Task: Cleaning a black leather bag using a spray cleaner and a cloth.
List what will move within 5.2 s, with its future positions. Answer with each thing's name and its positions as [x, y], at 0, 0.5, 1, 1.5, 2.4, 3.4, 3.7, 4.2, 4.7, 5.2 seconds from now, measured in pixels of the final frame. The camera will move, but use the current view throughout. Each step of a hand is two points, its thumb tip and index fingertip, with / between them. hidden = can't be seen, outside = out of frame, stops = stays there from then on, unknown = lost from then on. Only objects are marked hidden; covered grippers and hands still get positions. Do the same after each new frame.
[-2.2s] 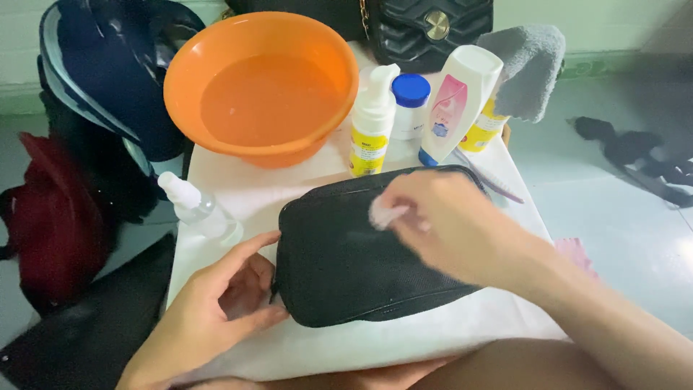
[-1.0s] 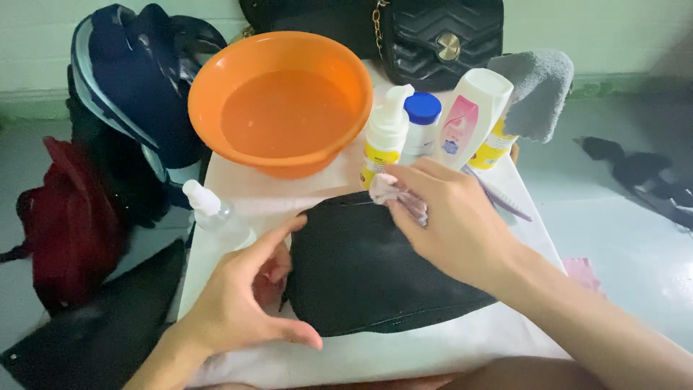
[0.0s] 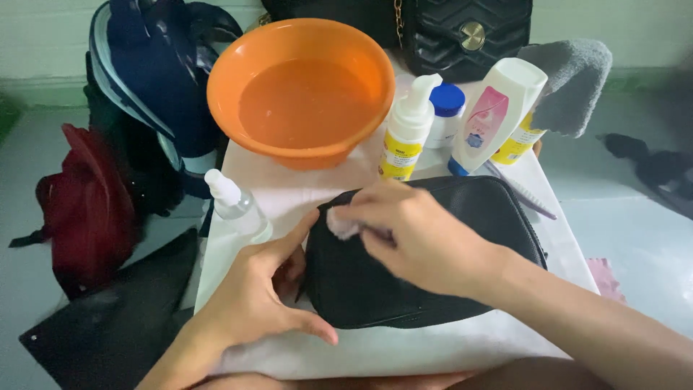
small pale pink cloth: [342, 223] [369, 203] [361, 287] [363, 297] [400, 288] [490, 267] [472, 232] [476, 194] [358, 269] [329, 262]
right hand: [376, 236]/[340, 214] [395, 226]/[364, 202] [389, 283]/[363, 276] [394, 296]/[361, 295] [436, 276]/[407, 294] [522, 261]/[492, 262] [503, 253]/[468, 233] [486, 220]/[464, 198] [393, 276]/[357, 259] [352, 273]/[329, 266]

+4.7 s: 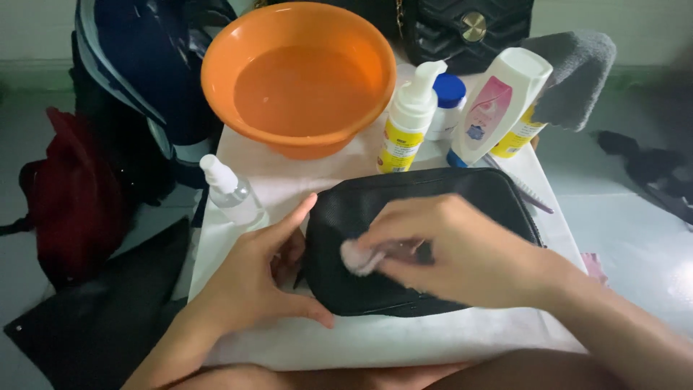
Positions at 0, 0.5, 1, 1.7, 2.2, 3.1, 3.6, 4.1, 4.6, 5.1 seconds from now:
small pale pink cloth: [361, 257] [330, 248] [329, 234] [344, 279] [335, 232] [408, 294] [390, 298] [392, 237] [405, 206] [399, 219]
right hand: [396, 264]/[359, 246] [354, 261]/[331, 253] [356, 254]/[326, 244] [375, 280]/[329, 275] [359, 256]/[328, 244] [436, 279]/[406, 300] [412, 298]/[382, 303] [418, 252]/[388, 243] [425, 223]/[403, 209] [430, 239]/[405, 219]

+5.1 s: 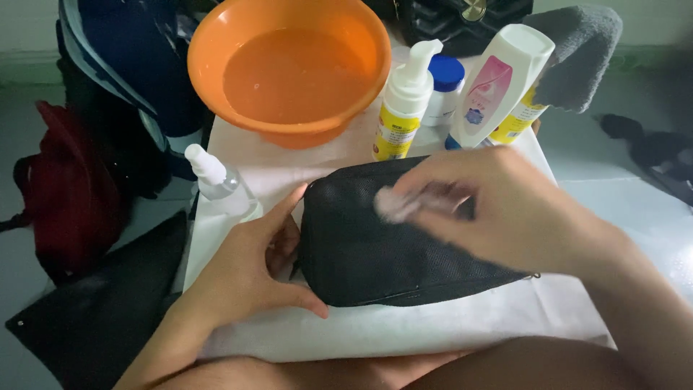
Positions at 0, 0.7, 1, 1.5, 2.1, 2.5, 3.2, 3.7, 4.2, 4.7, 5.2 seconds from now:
small pale pink cloth: [394, 205] [351, 174] [322, 236] [319, 208] [330, 207] [443, 189] [491, 167] [410, 175] [357, 184] [372, 176] [447, 165]
right hand: [426, 225]/[400, 205] [373, 199]/[348, 174] [343, 252]/[312, 236] [345, 226]/[320, 216] [359, 224]/[337, 215] [467, 192]/[443, 187] [498, 170]/[498, 167] [422, 184]/[417, 177] [372, 193]/[361, 186] [390, 186]/[377, 183] [457, 172]/[452, 168]

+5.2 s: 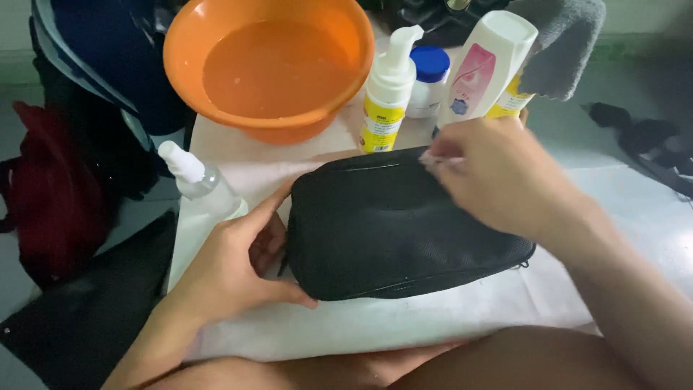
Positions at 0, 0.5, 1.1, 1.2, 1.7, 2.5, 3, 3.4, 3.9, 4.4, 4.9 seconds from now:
small pale pink cloth: [433, 160] [325, 241] [396, 283] [427, 283] [516, 232] [490, 189] [487, 253] [429, 201] [386, 182] [430, 155] [312, 227]
right hand: [443, 167]/[439, 163] [336, 244]/[329, 240] [417, 277]/[403, 295] [452, 274]/[440, 294] [557, 228]/[525, 233] [519, 210]/[496, 187] [514, 262]/[490, 246] [448, 215]/[429, 202] [398, 193]/[387, 184] [427, 170]/[421, 149] [344, 236]/[315, 217]

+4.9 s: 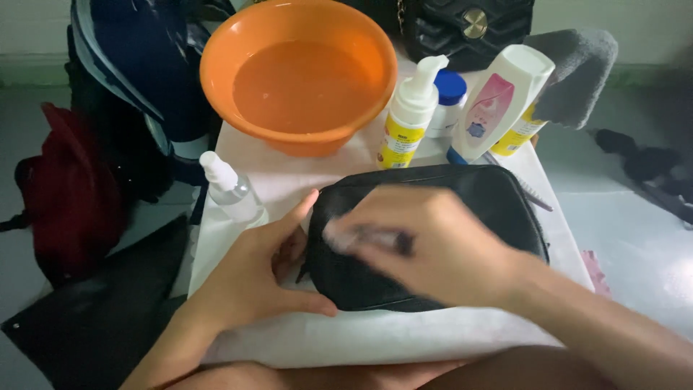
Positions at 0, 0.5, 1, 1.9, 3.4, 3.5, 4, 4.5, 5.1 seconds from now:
small pale pink cloth: [342, 236] [336, 232] [328, 196] [374, 295] [502, 174] [485, 180] [397, 211] [350, 232] [347, 246]
right hand: [372, 246]/[346, 227] [359, 252]/[331, 241] [351, 214]/[325, 194] [403, 289]/[378, 293] [522, 191]/[505, 181] [501, 196]/[487, 184] [421, 224]/[399, 212] [374, 243]/[346, 231] [373, 258]/[340, 248]

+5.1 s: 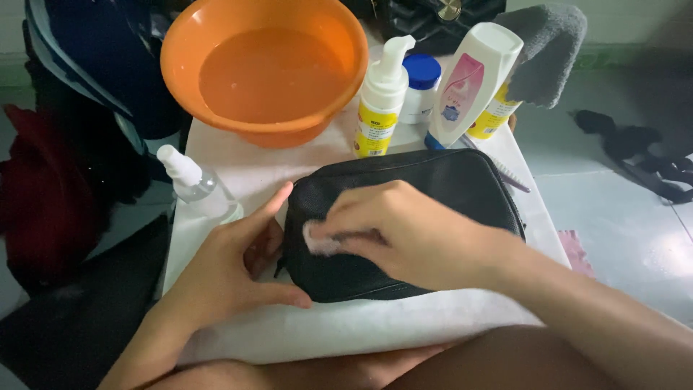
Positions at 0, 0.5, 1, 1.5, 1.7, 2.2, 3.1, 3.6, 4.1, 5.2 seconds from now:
small pale pink cloth: [322, 238] [329, 219] [335, 195] [367, 186] [321, 204] [329, 187] [314, 247] [306, 207] [313, 187] [362, 283]
right hand: [349, 249]/[314, 241] [352, 234]/[328, 230] [360, 211]/[330, 192] [382, 200]/[365, 187] [346, 217]/[322, 205] [351, 205]/[330, 194] [347, 251]/[317, 254] [335, 225]/[304, 214] [342, 205]/[310, 194] [381, 278]/[356, 283]

